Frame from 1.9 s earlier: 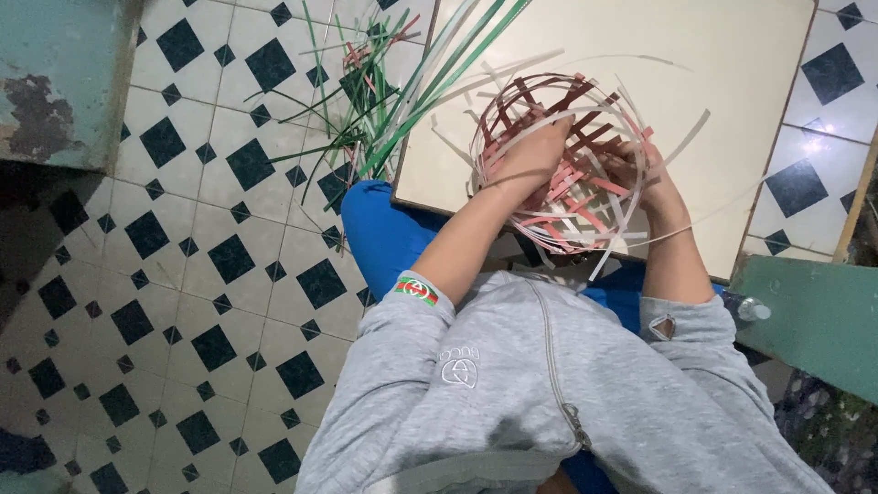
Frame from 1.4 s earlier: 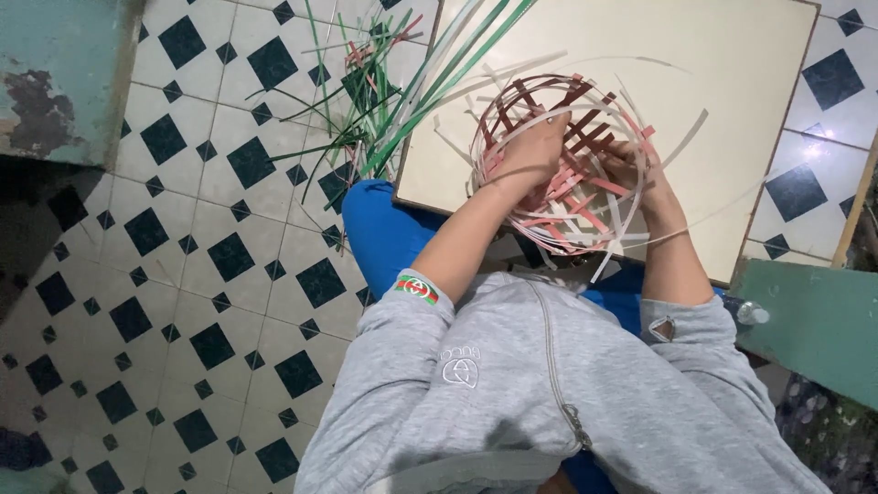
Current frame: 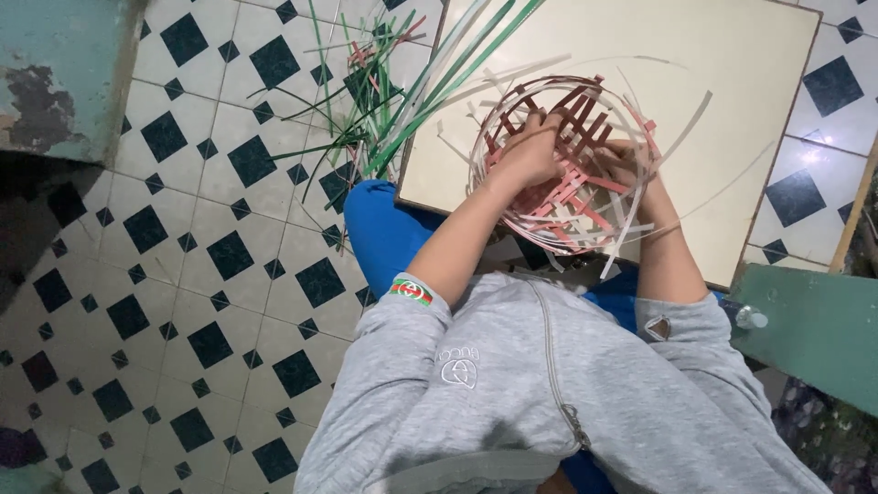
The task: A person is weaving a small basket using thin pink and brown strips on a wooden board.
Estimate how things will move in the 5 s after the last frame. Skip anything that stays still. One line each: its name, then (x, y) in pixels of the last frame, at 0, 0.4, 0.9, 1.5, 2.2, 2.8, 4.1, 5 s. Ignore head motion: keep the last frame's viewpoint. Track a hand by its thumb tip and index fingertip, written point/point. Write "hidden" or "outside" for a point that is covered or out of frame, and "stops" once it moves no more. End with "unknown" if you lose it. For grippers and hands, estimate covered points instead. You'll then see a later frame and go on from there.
left hand: (561, 176)/(559, 122) (565, 180)/(565, 120) (567, 180)/(565, 120) (589, 178)/(575, 143) (555, 229)/(555, 214) (565, 222)/(561, 200) (583, 225)/(565, 189) (584, 228)/(565, 184)
right hand: (586, 149)/(584, 141) (602, 137)/(603, 134) (609, 148)/(609, 141) (624, 164)/(622, 160) (614, 202)/(613, 215) (585, 218)/(594, 207) (661, 156)/(668, 157) (669, 150)/(667, 146)

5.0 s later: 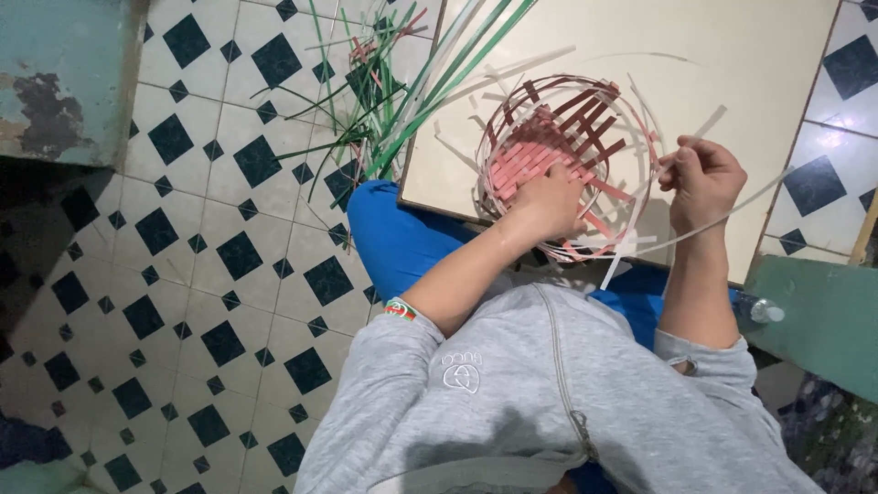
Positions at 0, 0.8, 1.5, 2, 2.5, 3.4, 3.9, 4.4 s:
pink and brown woven basket: (564, 166) (562, 167) (561, 171) (555, 175) (551, 177) (542, 180) (542, 177) (537, 171)
left hand: (591, 228)/(570, 182) (586, 242)/(571, 194) (581, 239)/(572, 189) (616, 212)/(613, 165) (606, 175)/(619, 149) (595, 181)/(597, 158) (583, 175)/(593, 143) (585, 190)/(590, 136)
right hand: (679, 146)/(677, 141) (634, 142)/(632, 135) (619, 153)/(633, 173) (616, 159)/(622, 170) (605, 173)/(613, 172) (600, 184)/(599, 178) (595, 180)/(592, 167) (585, 175)/(595, 158)

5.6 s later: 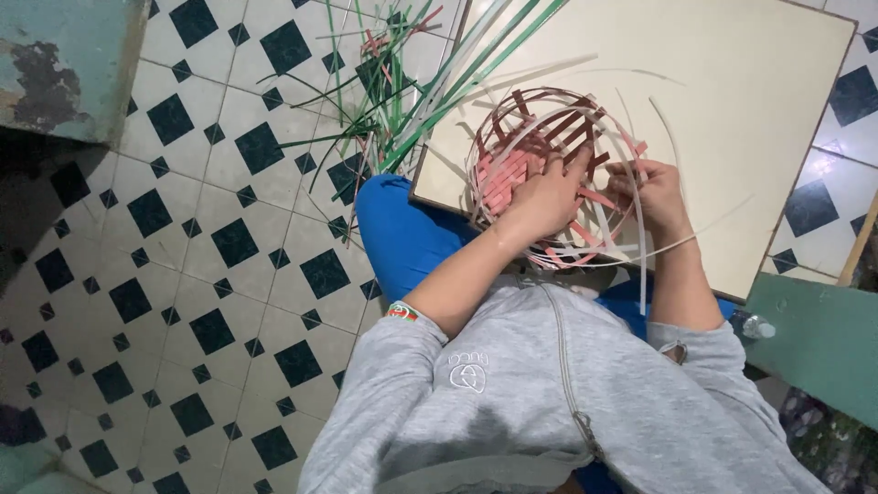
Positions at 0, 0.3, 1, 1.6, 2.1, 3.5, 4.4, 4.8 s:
left hand: (578, 203)/(585, 150) (572, 206)/(589, 143) (575, 206)/(579, 140) (579, 207)/(582, 143) (570, 195)/(577, 143) (577, 182)/(575, 145) (577, 177)/(562, 136) (584, 163)/(557, 138)
right hand: (601, 181)/(611, 173) (603, 175)/(609, 166) (608, 178)/(611, 164) (607, 181)/(612, 172) (608, 179)/(615, 173) (603, 172)/(613, 164) (584, 145)/(586, 141) (590, 147)/(592, 140)

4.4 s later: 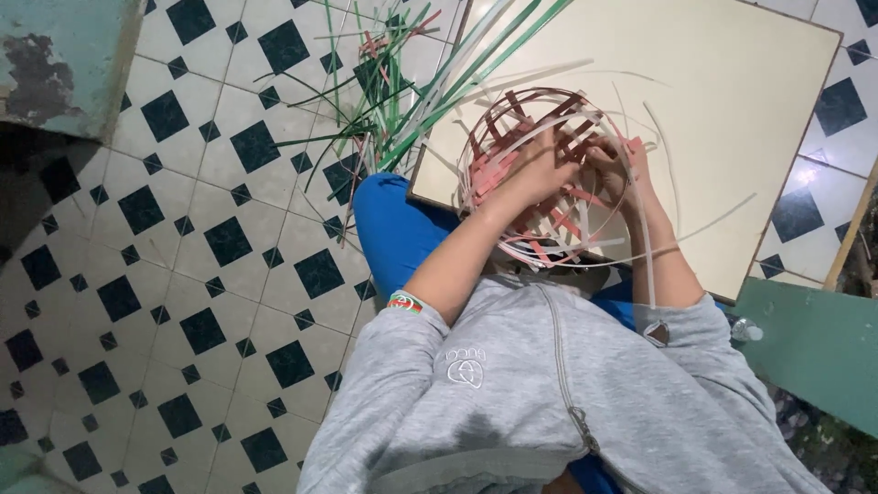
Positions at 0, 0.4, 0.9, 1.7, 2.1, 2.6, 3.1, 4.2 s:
left hand: (572, 178)/(558, 137) (579, 163)/(553, 139) (576, 176)/(547, 140) (569, 158)/(550, 128) (530, 132)/(535, 126) (522, 116)/(517, 115) (523, 118)/(522, 116) (519, 115)/(514, 112)
right hand: (579, 147)/(581, 143) (585, 149)/(587, 143) (585, 150)/(578, 146) (581, 141)/(577, 133) (585, 151)/(587, 137) (587, 171)/(592, 157) (602, 166)/(587, 131) (618, 128)/(625, 108)

